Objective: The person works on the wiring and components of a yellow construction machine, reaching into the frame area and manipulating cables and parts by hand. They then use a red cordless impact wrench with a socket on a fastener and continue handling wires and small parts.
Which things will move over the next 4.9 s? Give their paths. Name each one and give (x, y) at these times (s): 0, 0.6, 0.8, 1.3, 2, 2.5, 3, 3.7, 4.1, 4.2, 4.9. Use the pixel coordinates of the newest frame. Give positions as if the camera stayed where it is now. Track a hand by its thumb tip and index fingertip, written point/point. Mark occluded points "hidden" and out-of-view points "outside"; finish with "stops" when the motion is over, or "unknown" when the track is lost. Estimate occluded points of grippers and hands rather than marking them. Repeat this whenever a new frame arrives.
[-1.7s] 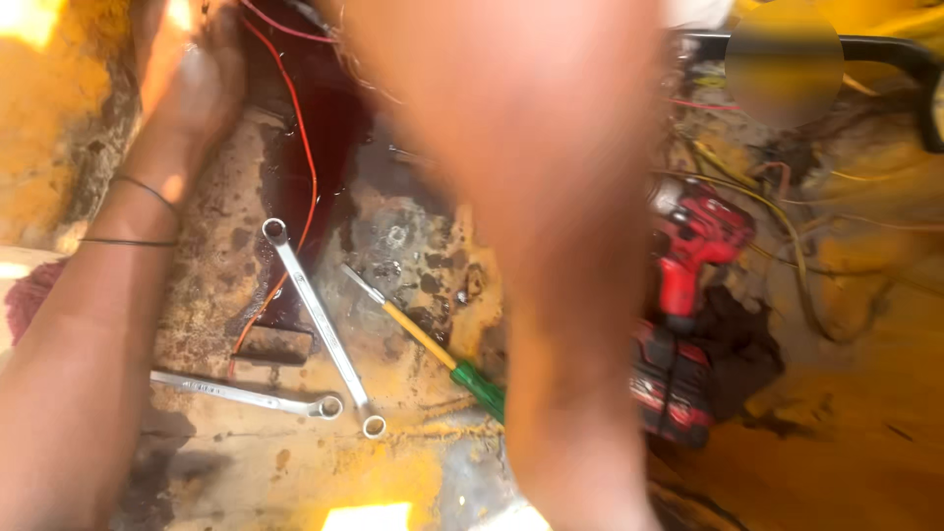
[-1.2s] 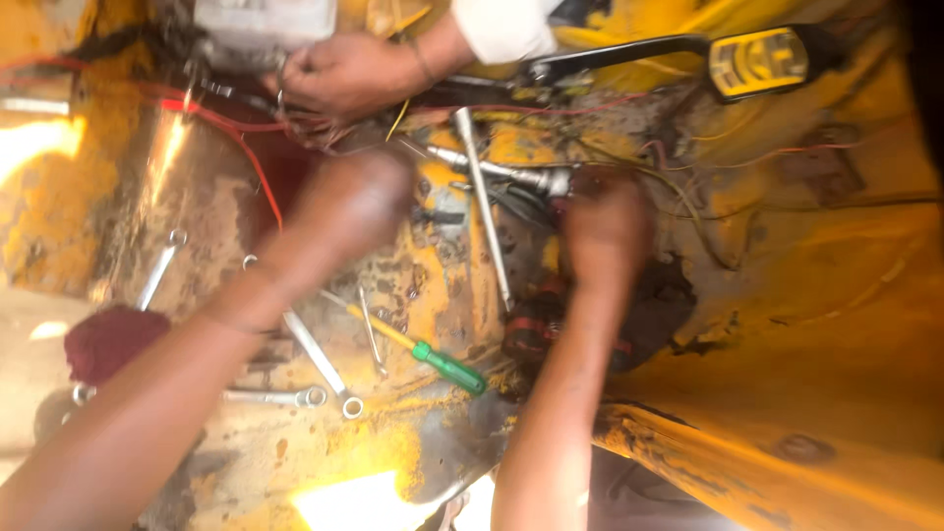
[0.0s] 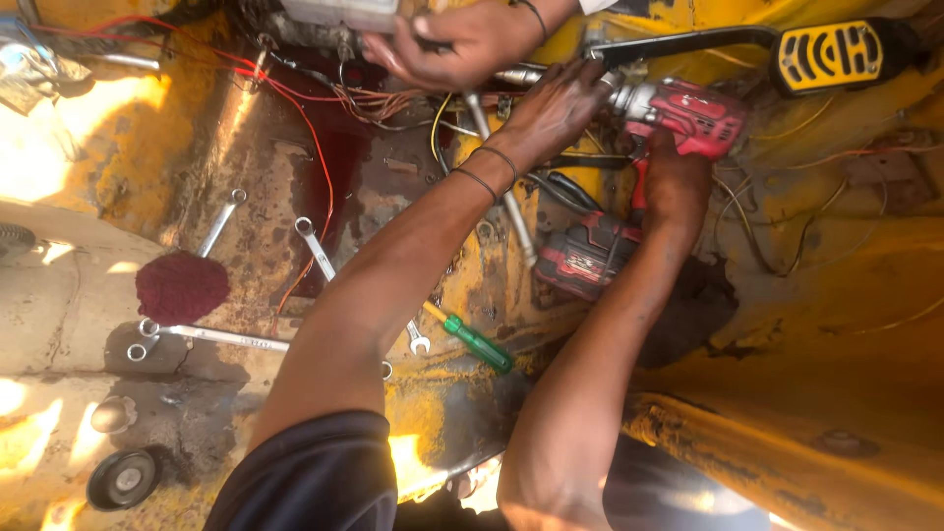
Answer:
red cordless impact wrench: (661, 155) (607, 170) (607, 163) (592, 153) (579, 148) (580, 147) (581, 150) (582, 155) (583, 150) (582, 150) (614, 122)
left hand: (593, 106)/(617, 76) (562, 114)/(583, 89) (560, 109)/(579, 83) (541, 104)/(561, 75) (537, 104)/(531, 91) (524, 159)/(506, 157) (537, 157)/(513, 161) (445, 190)/(460, 190) (528, 111)/(544, 75) (530, 108)/(549, 74) (544, 87)/(576, 44)
right hand: (656, 135)/(650, 157) (581, 159)/(597, 174) (581, 145)/(609, 167) (564, 136)/(592, 162) (553, 131)/(575, 169) (555, 129)/(573, 167) (555, 132)/(570, 169) (550, 132)/(573, 172) (549, 132)/(574, 171) (548, 132)/(574, 170) (578, 125)/(635, 116)

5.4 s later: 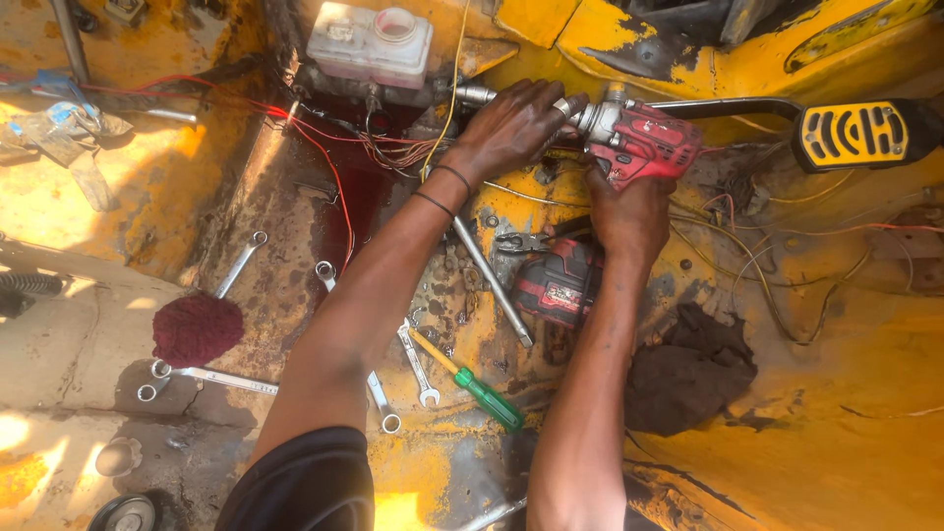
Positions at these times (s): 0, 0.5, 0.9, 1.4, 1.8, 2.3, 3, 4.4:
red cordless impact wrench: (625, 174) (625, 173) (625, 174) (627, 172) (628, 173) (627, 171) (622, 179) (612, 206)
left hand: (569, 136)/(582, 97) (578, 114)/(556, 104) (579, 105)/(554, 105) (580, 100)/(555, 106) (582, 96)/(551, 115) (576, 93)/(550, 110) (565, 102)/(558, 97) (600, 165)/(616, 126)
right hand: (589, 170)/(658, 185) (587, 172)/(654, 191) (583, 168)/(656, 187) (589, 167)/(660, 185) (585, 170)/(661, 187) (590, 173)/(654, 187) (586, 172)/(646, 190) (580, 193)/(610, 218)

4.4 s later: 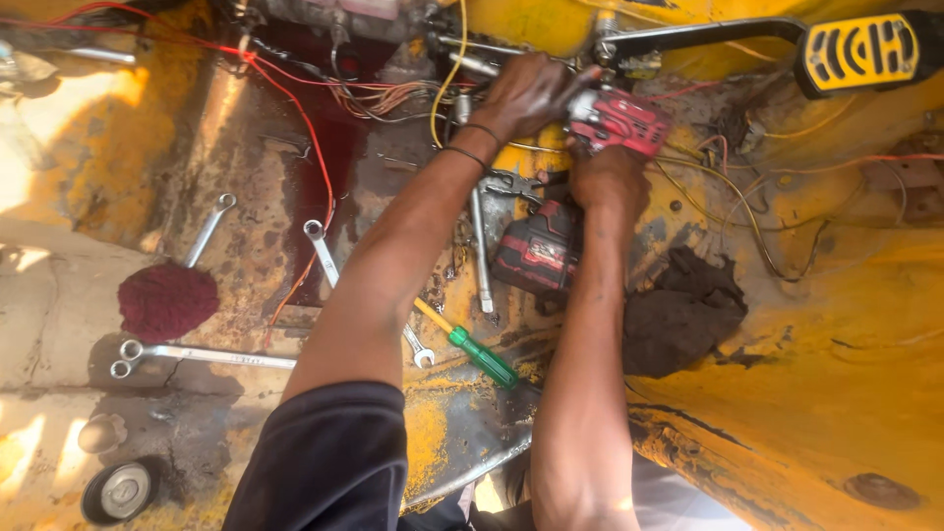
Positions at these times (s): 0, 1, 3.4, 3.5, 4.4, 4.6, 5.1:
red cordless impact wrench: (600, 150) (583, 139) (584, 139) (582, 137) (606, 158) (601, 159) (586, 147)
left hand: (588, 106)/(605, 62) (393, 36)/(385, 45) unknown
right hand: (567, 138)/(598, 164) (556, 124)/(584, 144) (564, 127)/(589, 143) (557, 126)/(587, 142) (577, 158)/(605, 169) (572, 163)/(600, 170) (559, 149)/(621, 154)

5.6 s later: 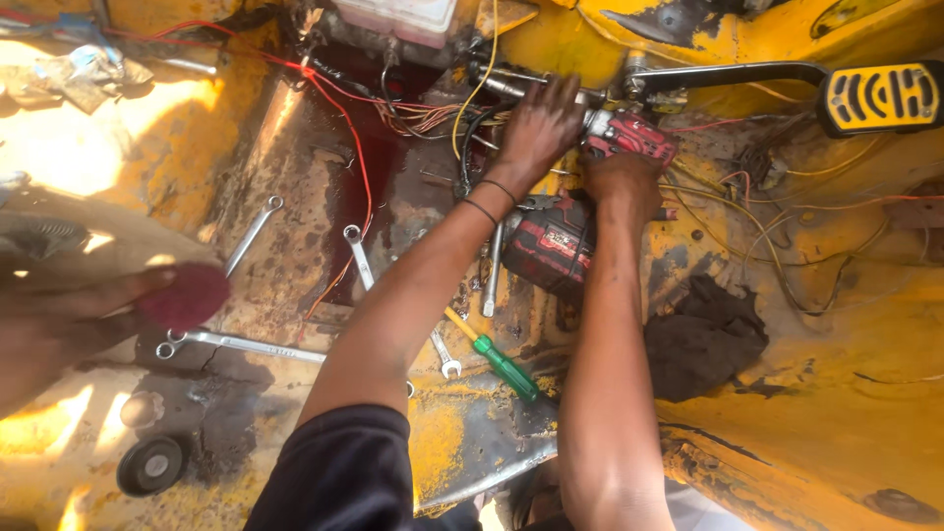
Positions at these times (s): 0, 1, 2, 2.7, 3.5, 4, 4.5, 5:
red cordless impact wrench: (609, 168) (612, 174) (657, 267) (694, 282) stops
black cable with brass end fitting: (466, 145) (466, 145) (466, 145) (459, 134) (450, 122) (462, 111) (444, 102) (427, 111)
left hand: (575, 104)/(591, 66) (578, 118)/(574, 107) (636, 191)/(632, 183) (497, 114)/(494, 108) (441, 98)/(445, 108) (457, 128)/(447, 111) (454, 95)/(461, 104) (426, 119)/(436, 93)
right hand: (578, 149)/(639, 169) (586, 164)/(644, 185) (663, 192)/(719, 208) (554, 89)/(555, 93) (513, 71)/(513, 97) (491, 54)/(495, 77) (487, 57)/(487, 52) (479, 69)/(478, 72)

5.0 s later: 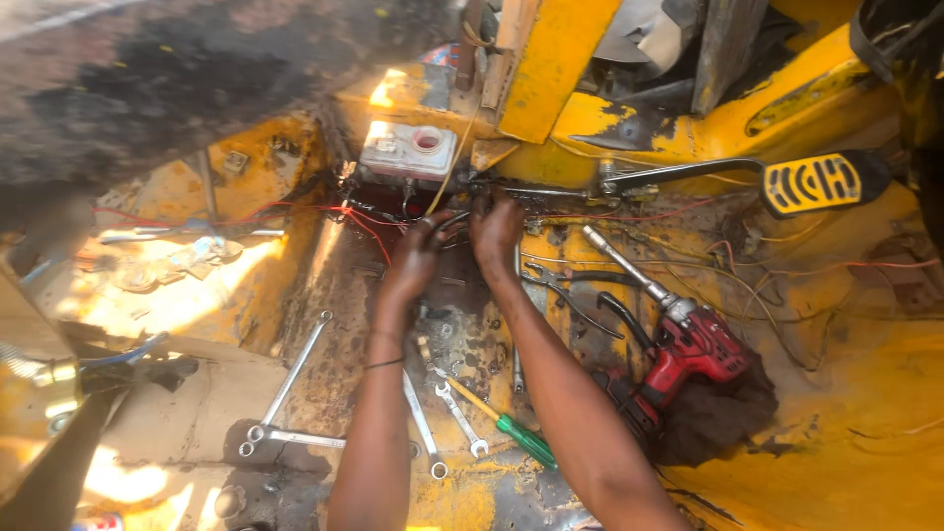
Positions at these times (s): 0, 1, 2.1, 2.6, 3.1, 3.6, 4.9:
red cordless impact wrench: (690, 351) (690, 351) (690, 351) (690, 351) (690, 351) (694, 348) (646, 252)
black cable with brass end fitting: (443, 226) (433, 238) (423, 238) (430, 238) (414, 258) stops
left hand: (443, 229)/(449, 207) (430, 228)/(441, 237) (427, 228)/(435, 236) (432, 228)/(440, 237) (632, 274)/(650, 251) (669, 287)/(673, 258) (628, 225)/(601, 180)
right hand: (481, 185)/(482, 186) (504, 293)/(507, 287) (475, 166)/(477, 162) (481, 155)/(486, 180) (645, 236)/(656, 243) (644, 241)/(671, 242) (611, 243)/(712, 243)

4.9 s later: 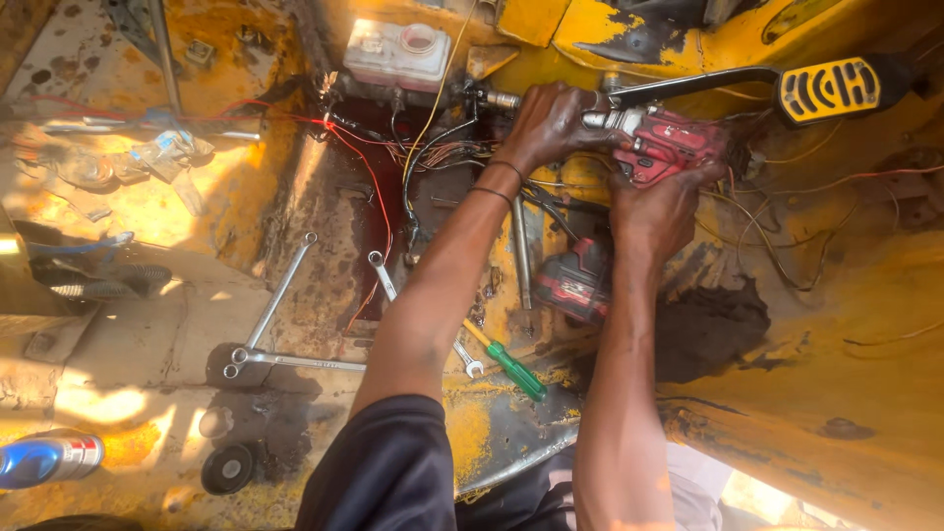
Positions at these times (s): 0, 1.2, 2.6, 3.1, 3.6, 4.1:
red cordless impact wrench: (649, 170) (622, 154) (614, 158) (610, 166) (667, 253) (679, 260)
left hand: (629, 147)/(602, 99) (619, 116)/(572, 104) (439, 144)/(432, 164) (528, 125)/(546, 98) (591, 170)/(591, 165) (377, 65)/(376, 66)
right hand: (609, 170)/(713, 167) (588, 151)/(680, 125) (578, 158)/(649, 140) (572, 157)/(661, 141) (606, 178)/(646, 176) (617, 153)/(627, 157)

